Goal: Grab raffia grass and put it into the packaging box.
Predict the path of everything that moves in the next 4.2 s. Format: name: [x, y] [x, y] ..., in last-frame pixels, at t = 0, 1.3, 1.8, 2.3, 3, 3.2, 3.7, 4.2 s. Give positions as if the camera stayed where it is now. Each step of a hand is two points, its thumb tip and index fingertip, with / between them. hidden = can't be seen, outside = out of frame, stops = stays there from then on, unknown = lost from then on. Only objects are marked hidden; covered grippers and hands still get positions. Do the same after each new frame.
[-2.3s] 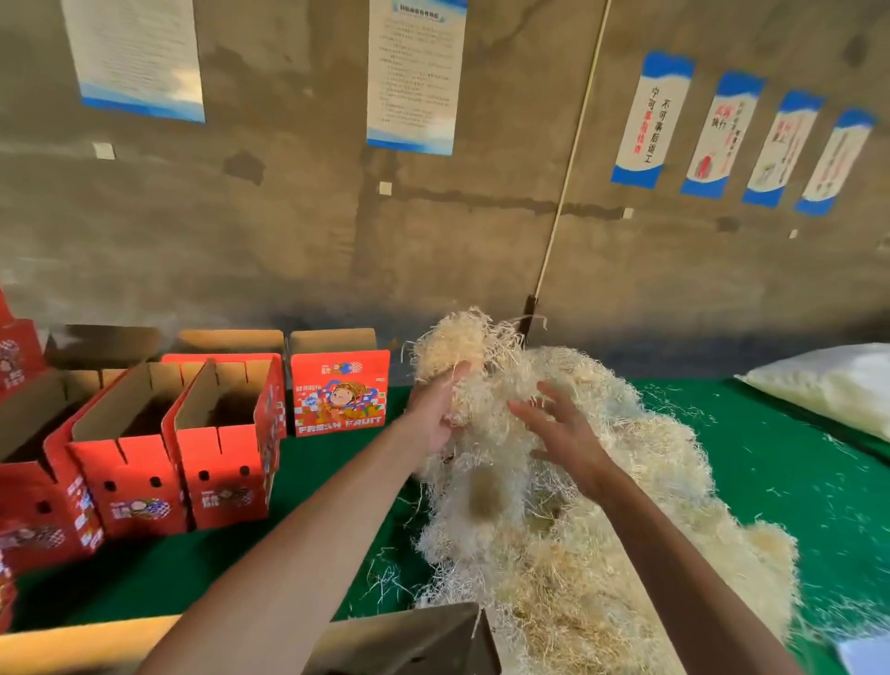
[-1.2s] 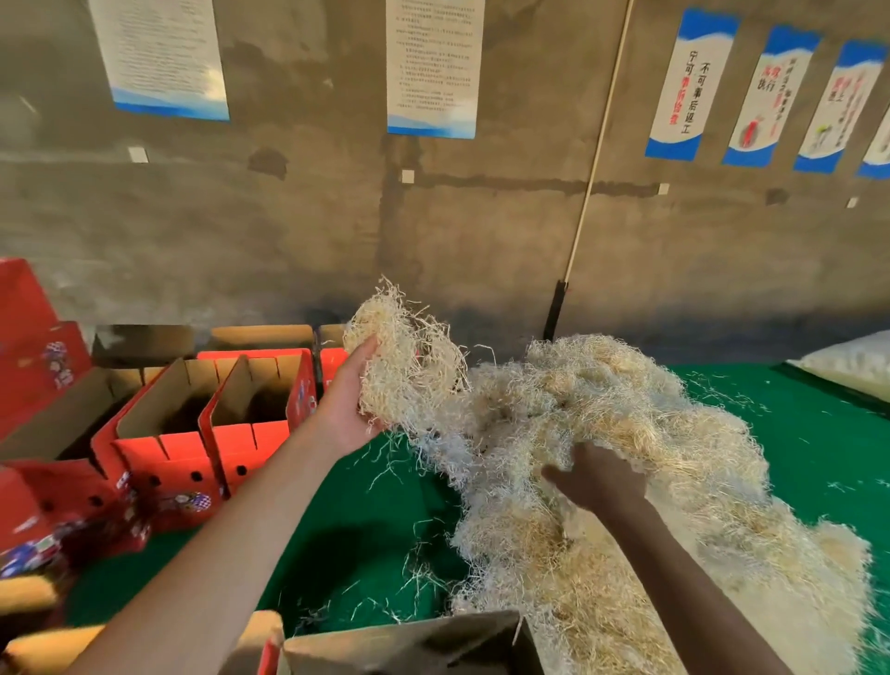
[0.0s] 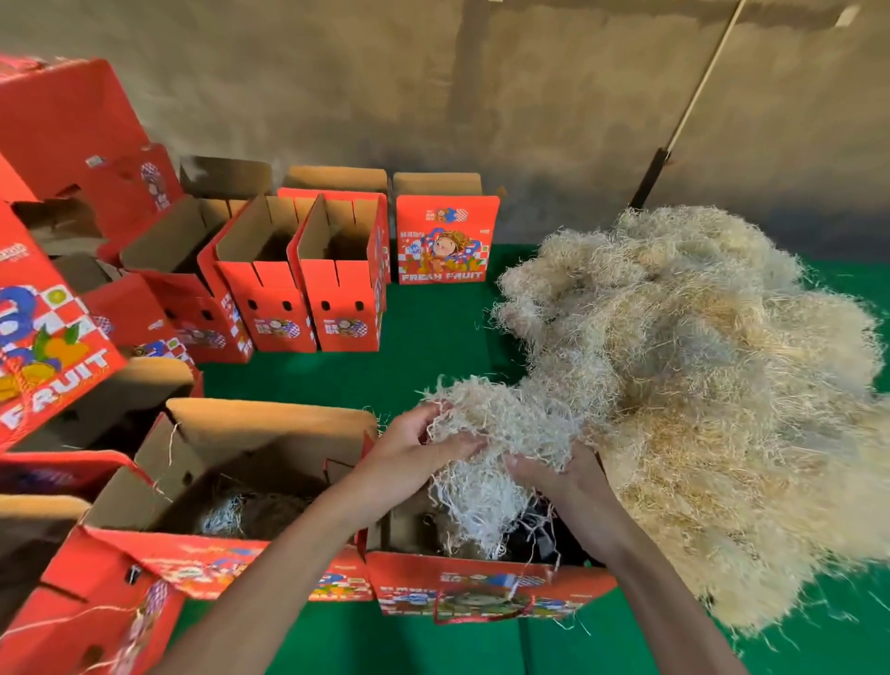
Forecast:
bunch of raffia grass: [494, 457] [483, 393] [495, 334] [465, 217] [450, 334] [442, 321] [426, 307] [466, 332]
small tuft of raffia grass: hidden hidden [489, 485] [488, 486] [455, 500] [442, 461] hidden hidden
left hand: [483, 432]/[444, 398] [436, 366]/[440, 352] [482, 323]/[440, 309] [439, 202]/[455, 214] [433, 315]/[438, 313] [423, 302]/[425, 298] [412, 298]/[426, 289] [473, 347]/[418, 345]
right hand: [518, 469]/[521, 430] [517, 401]/[516, 400] [525, 366]/[518, 361] [499, 395]/[512, 402] [469, 526]/[465, 497] [467, 449]/[454, 420] [613, 337]/[638, 328] [502, 322]/[519, 316]

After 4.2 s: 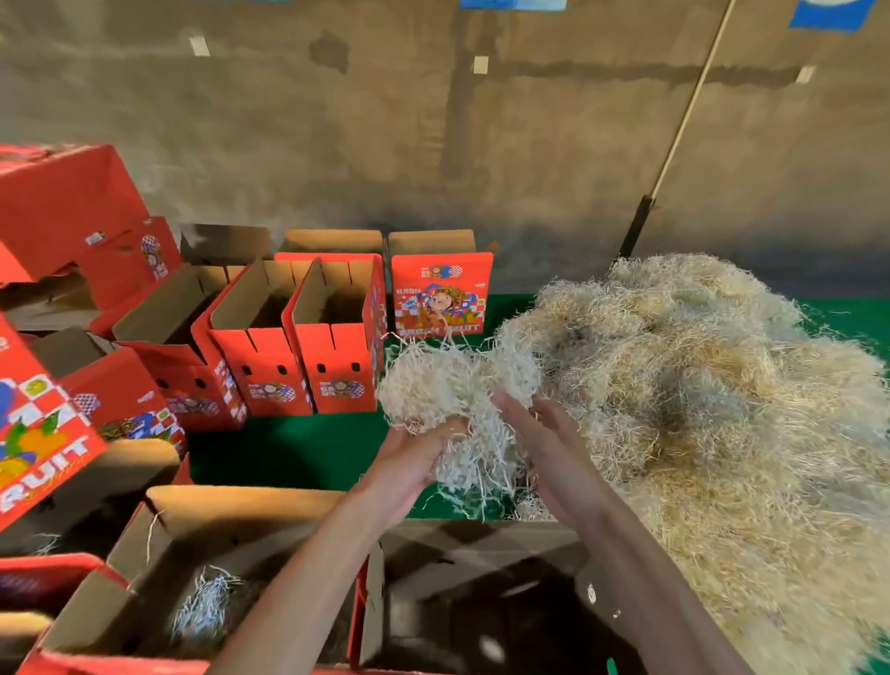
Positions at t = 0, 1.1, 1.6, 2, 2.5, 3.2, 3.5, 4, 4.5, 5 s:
bunch of raffia grass: [462, 406] [475, 473] [503, 441] [481, 477] [476, 490] [469, 482] [488, 471] [474, 476] [485, 473] [472, 421]
left hand: [470, 424]/[413, 417] [478, 461]/[437, 427] [356, 430]/[359, 419] [487, 465]/[438, 420] [412, 463]/[406, 445] [455, 528]/[435, 447] [461, 492]/[475, 470] [418, 401]/[401, 444] [396, 398]/[370, 442] [428, 399]/[429, 404]
right hand: [498, 401]/[516, 385] [489, 464]/[498, 421] [610, 417]/[604, 410] [492, 450]/[502, 418] [542, 457]/[535, 464] [519, 438]/[521, 447] [518, 429]/[563, 403] [549, 407]/[561, 468] [581, 395]/[548, 424] [514, 410]/[532, 406]

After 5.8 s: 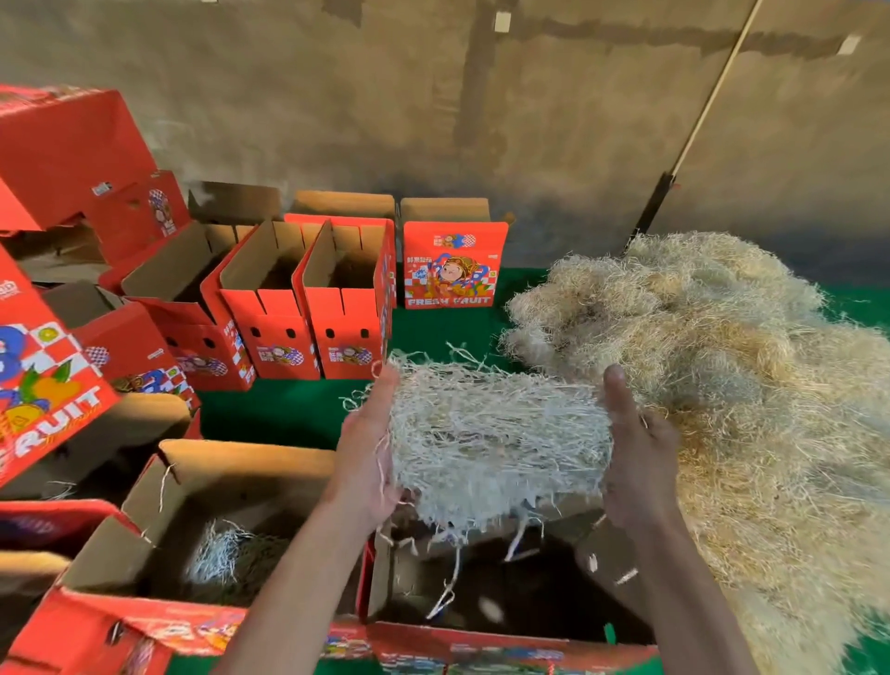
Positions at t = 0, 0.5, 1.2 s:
bunch of raffia grass: [496, 443] [490, 495] [498, 562]
left hand: [400, 364]/[414, 383] [412, 433]/[421, 436] [422, 581]/[423, 556]
right hand: [628, 374]/[591, 412] [598, 435]/[577, 433] [549, 577]/[570, 567]

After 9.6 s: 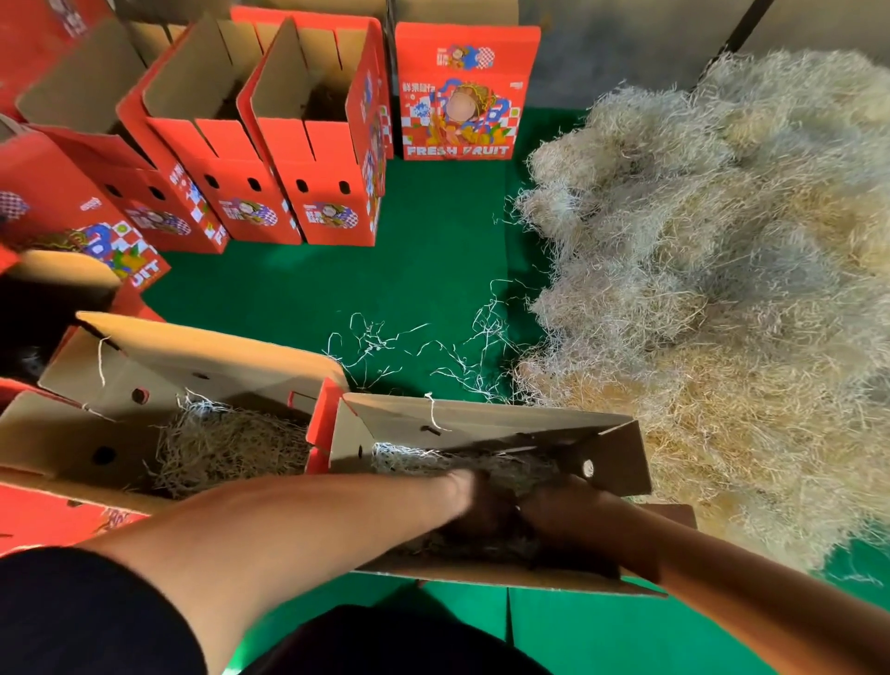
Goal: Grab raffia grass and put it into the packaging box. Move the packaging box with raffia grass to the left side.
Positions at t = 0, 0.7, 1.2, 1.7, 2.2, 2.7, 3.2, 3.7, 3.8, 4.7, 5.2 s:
bunch of raffia grass: [453, 512] [452, 521] [460, 519] [461, 520] [466, 521] outside outside hidden hidden hidden hidden
red fruit packaging box: [487, 494] [487, 494] [487, 494] [487, 494] [487, 494] [487, 494] [492, 472] [533, 312] [545, 245] outside outside

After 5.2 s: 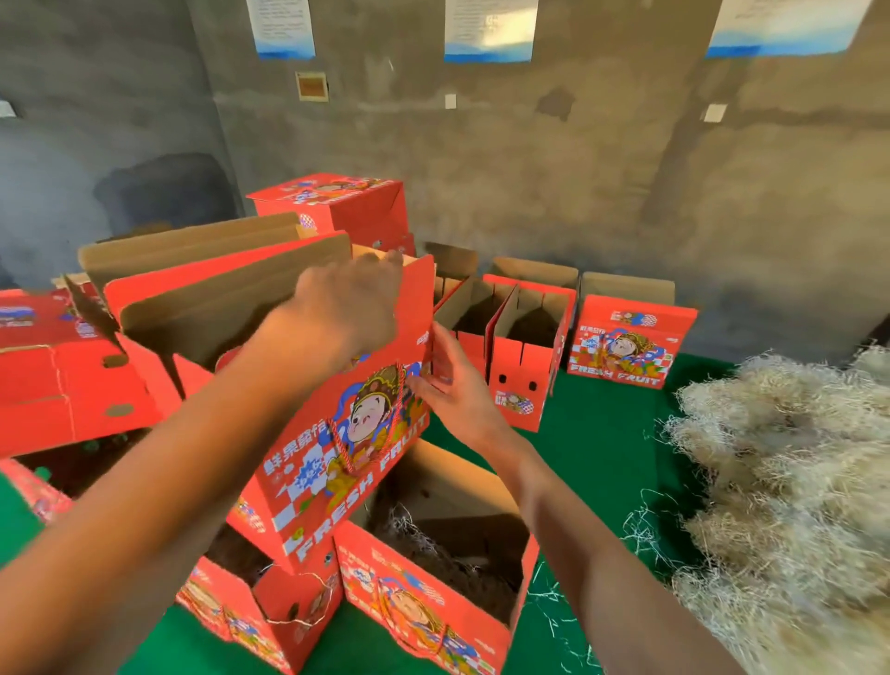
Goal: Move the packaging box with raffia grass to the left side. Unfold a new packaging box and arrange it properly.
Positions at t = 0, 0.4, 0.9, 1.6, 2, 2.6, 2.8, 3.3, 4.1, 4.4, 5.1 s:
red fruit packaging box: [306, 404] [365, 390] stops
red fruit packaging box: [530, 351] [530, 351] [529, 341] [545, 355] [610, 420] [635, 503] [650, 522] [658, 619] [641, 619] [633, 621] [633, 661]
left hand: [375, 316]/[389, 269] [510, 335]/[514, 315] [575, 341]/[565, 328] [592, 358]/[576, 356] [611, 420]/[607, 422] [603, 485]/[622, 493] [624, 496]/[637, 498] [717, 526]/[738, 531] [693, 530]/[728, 533] [689, 537]/[729, 531] [708, 585]/[745, 604]
right hand: [413, 382]/[430, 328] [501, 368]/[518, 328] [578, 357]/[591, 327] [630, 348]/[644, 330] [683, 404]/[703, 379] [683, 504]/[678, 485] [698, 501]/[690, 498] [718, 621]/[705, 612] outside/[815, 614] outside [847, 644]/[864, 671]

